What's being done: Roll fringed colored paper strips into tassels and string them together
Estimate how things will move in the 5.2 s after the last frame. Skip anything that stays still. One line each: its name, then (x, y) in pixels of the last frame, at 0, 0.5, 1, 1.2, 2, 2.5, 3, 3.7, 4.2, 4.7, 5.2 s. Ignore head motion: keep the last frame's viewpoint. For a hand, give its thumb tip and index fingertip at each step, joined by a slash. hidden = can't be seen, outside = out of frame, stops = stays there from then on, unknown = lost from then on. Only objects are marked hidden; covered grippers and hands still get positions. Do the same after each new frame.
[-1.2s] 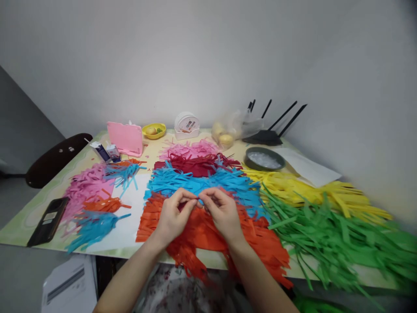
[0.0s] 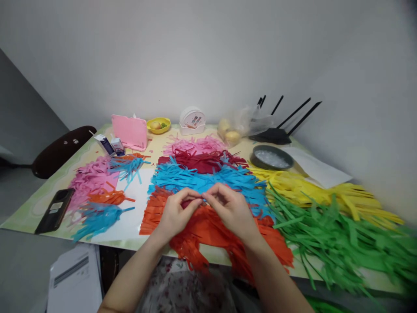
dark red paper tassel: (197, 210) (153, 212) (107, 176) (115, 171) (125, 170) stops
dark red fringed paper strip: hidden hidden hidden hidden (209, 162) (210, 162) (204, 154) (183, 146) (201, 185) (206, 198) (207, 198)
left hand: (200, 200)/(201, 200) (134, 200)/(137, 198) (132, 161)/(134, 162) (141, 164)/(140, 167) (204, 172)/(204, 168) (207, 166)/(205, 166) (198, 149)/(200, 149) (179, 162)/(182, 159) (180, 188)/(185, 186) (179, 192)/(191, 189) (179, 196)/(188, 202)
right hand: (204, 193)/(207, 202) (203, 202)/(201, 200) (195, 201)/(193, 201) (213, 175)/(212, 178) (217, 166)/(216, 169) (215, 163)/(216, 165) (200, 174)/(201, 169) (193, 170)/(196, 149) (222, 189)/(212, 186) (226, 192)/(214, 185) (242, 198)/(220, 206)

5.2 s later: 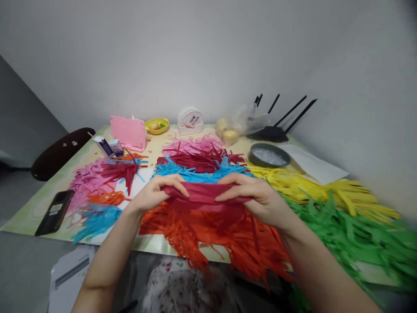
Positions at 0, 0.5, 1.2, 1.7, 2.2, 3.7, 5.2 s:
dark red fringed paper strip: (205, 197) (206, 198) (206, 195) (206, 197) (206, 193) (203, 195) (208, 211)
left hand: (176, 195)/(186, 200) (198, 204)/(190, 208) (193, 191)/(186, 190) (182, 195)/(187, 203) (192, 195)/(185, 195) (192, 194)/(196, 193) (195, 204)/(203, 204)
right hand: (238, 195)/(217, 204) (241, 197)/(219, 209) (222, 194)/(219, 194) (235, 196)/(229, 207) (222, 192)/(220, 183) (219, 194)/(212, 194) (204, 210)/(200, 212)

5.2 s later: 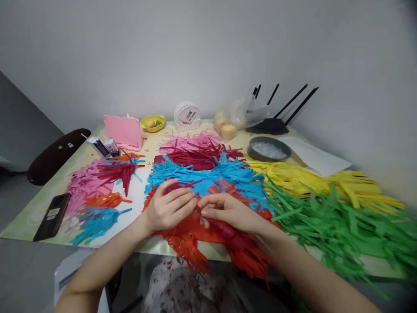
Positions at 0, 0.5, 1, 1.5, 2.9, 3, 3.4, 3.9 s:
dark red fringed paper strip: (203, 213) (206, 204) (175, 178) (181, 184) (185, 204) (185, 205) (189, 205) (192, 208)
left hand: (190, 206)/(198, 206) (191, 185)/(196, 180) (168, 156)/(171, 159) (178, 164)/(181, 171) (187, 196)/(189, 202) (188, 197)/(189, 203) (188, 200)/(190, 205) (192, 199)/(188, 200)
right hand: (198, 212)/(196, 213) (195, 187)/(192, 184) (258, 134)/(256, 138) (252, 143)/(254, 141) (191, 192)/(193, 203) (192, 192)/(193, 205) (191, 194)/(195, 207) (192, 193)/(194, 202)

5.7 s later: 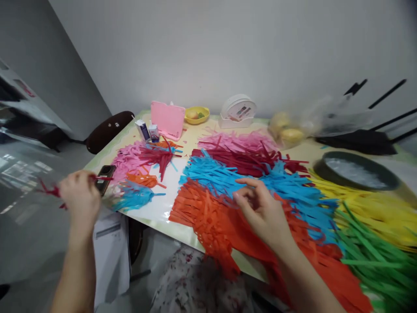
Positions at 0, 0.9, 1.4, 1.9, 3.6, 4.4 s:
dark red fringed paper strip: (60, 191) (130, 189) stops
pink fringed paper strip: hidden hidden (246, 136) (246, 135) (246, 136) (228, 89)
left hand: (98, 181)/(102, 176) (205, 158)/(203, 160) (245, 150)/(244, 145) unknown
right hand: (236, 195)/(237, 185) (262, 143)/(256, 143) (261, 143)/(263, 141) (249, 146)/(250, 141) (253, 145)/(254, 141) unknown

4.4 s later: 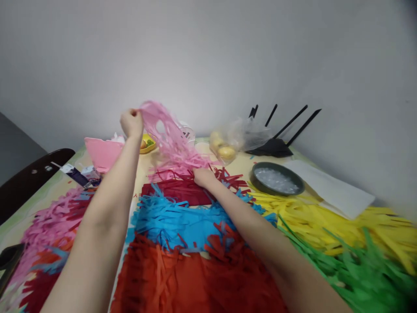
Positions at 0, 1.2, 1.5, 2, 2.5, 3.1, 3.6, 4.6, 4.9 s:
pink fringed paper strip: (160, 129) (139, 185) (80, 174) (179, 294) outside outside outside outside outside
pink fringed paper strip: (182, 158) (176, 221) (172, 257) outside stops
left hand: (138, 112)/(140, 114) (105, 159)/(111, 178) (92, 199)/(99, 194) (148, 289)/(159, 290) (151, 295)/(170, 288) outside outside (168, 312)/(174, 284) outside/(165, 308)

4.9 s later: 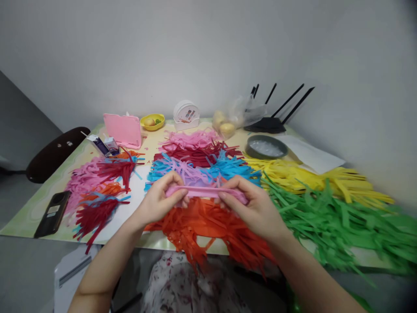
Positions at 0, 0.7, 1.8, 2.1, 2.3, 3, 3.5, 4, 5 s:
pink fringed paper strip: (203, 192) (202, 193) (200, 193) (194, 203) (197, 208) (202, 211) (199, 177) (185, 166) (199, 186)
left hand: (188, 190)/(183, 190) (189, 192)/(183, 197) (189, 195)/(191, 194) (183, 201)/(190, 198) (191, 207)/(199, 204) (185, 197)/(195, 195) (191, 167)/(194, 163) (171, 146)/(173, 154) (196, 177)/(198, 178)
right hand: (220, 193)/(219, 196) (219, 195)/(216, 199) (215, 195)/(211, 198) (218, 208)/(207, 212) (214, 210)/(201, 216) (191, 200)/(191, 206) (195, 167)/(192, 164) (250, 125)/(250, 122) (203, 175)/(203, 176)

